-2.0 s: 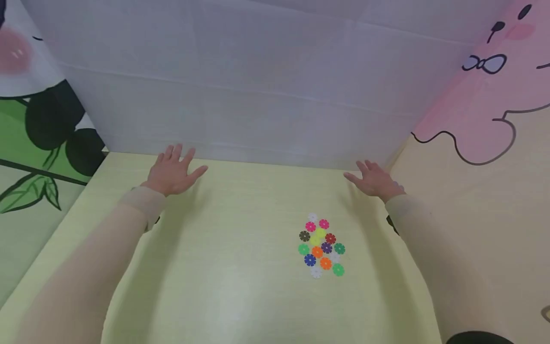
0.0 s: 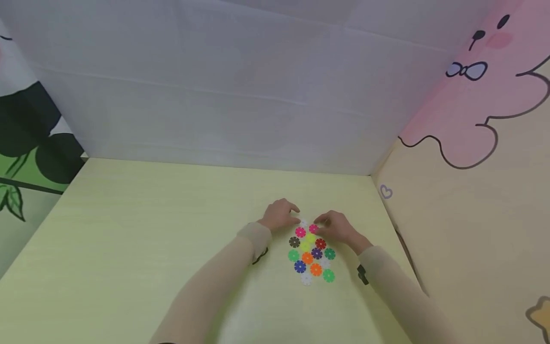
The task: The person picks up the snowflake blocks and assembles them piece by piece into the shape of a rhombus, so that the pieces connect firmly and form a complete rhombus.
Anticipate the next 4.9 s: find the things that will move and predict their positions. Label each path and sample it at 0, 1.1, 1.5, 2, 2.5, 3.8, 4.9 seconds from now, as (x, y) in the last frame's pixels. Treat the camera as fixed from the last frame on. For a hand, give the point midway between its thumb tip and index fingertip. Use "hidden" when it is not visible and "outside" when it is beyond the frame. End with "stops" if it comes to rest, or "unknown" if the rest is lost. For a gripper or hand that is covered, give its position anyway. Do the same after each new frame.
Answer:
white snowflake block: (303, 224) (304, 223) (304, 221) (305, 223) (297, 218) (275, 220) (269, 223)
pink snowflake block: (314, 228) (313, 227) (314, 227) (315, 229) (314, 226) (291, 221) (276, 222)
left hand: (291, 216) (295, 220) (295, 219) (296, 219) (289, 212) (265, 220) (258, 222)
right hand: (306, 227) (306, 226) (307, 226) (308, 226) (307, 223) (285, 220) (268, 222)

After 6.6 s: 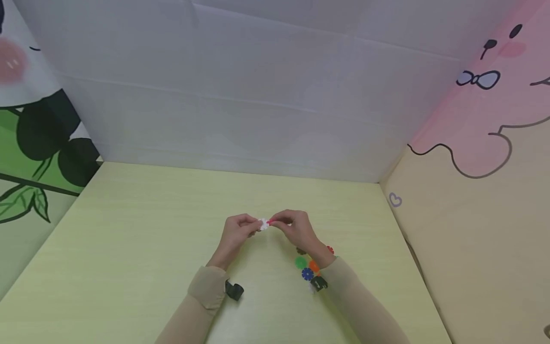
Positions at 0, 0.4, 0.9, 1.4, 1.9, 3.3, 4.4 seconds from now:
white snowflake block: (264, 225) (264, 224) (263, 225) (263, 224) (264, 223) (254, 224) (252, 226)
pink snowflake block: (271, 223) (271, 222) (270, 220) (270, 220) (269, 223) (260, 221) (258, 221)
right hand: (262, 222) (263, 222) (261, 221) (262, 221) (264, 222) (290, 226) (300, 237)

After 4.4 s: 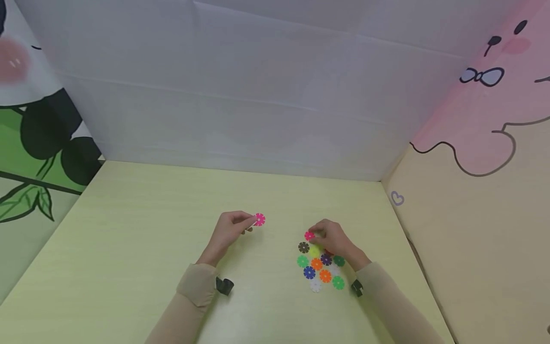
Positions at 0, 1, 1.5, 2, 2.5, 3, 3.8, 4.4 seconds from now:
pink snowflake block: (309, 235) (298, 224) (284, 215) (276, 216) (273, 218) stops
right hand: (301, 236) (291, 223) (277, 215) (269, 216) (266, 217) (265, 218) stops

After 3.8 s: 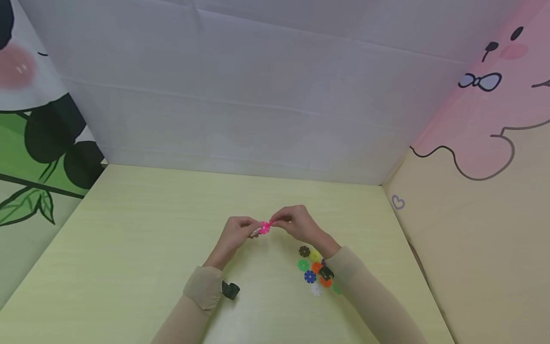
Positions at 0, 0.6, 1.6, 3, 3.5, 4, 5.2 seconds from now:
pink snowflake block: (265, 227) (265, 228) (263, 232) (255, 233) stops
yellow snowflake block: (320, 248) (320, 248) (320, 248) (320, 248) (320, 248) (320, 247) (304, 229)
right hand: (263, 223) (262, 223) (260, 224) (302, 236) (310, 244) (310, 246) (295, 228)

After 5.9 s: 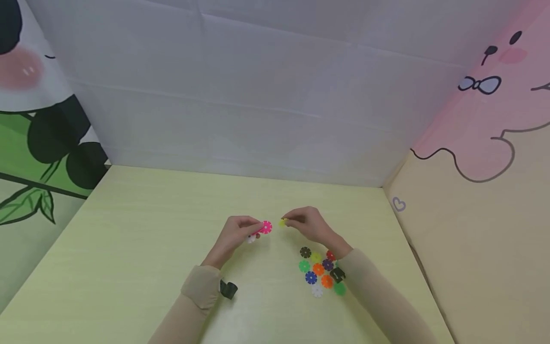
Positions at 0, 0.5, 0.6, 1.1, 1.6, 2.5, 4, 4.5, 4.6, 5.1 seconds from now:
right hand: (276, 221) (271, 221) (271, 222) (269, 223) (268, 224) (268, 223) (266, 221) (265, 219) (266, 219) (273, 220)

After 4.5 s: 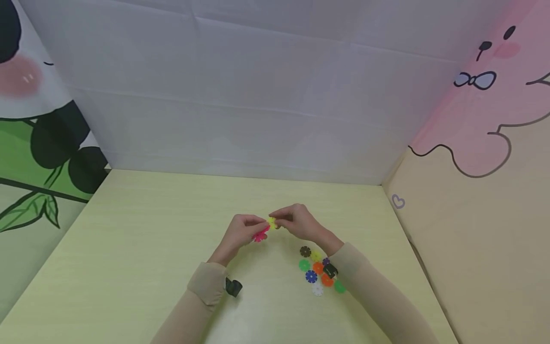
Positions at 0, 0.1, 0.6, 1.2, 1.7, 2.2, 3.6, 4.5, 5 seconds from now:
red snowflake block: (330, 254) (330, 254) (330, 254) (330, 254) (330, 254) (330, 254) (330, 251) (328, 244) (307, 230)
right hand: (264, 219) (265, 219) (272, 219) (293, 228) (312, 237) (322, 249) (322, 251) (320, 240) (302, 229)

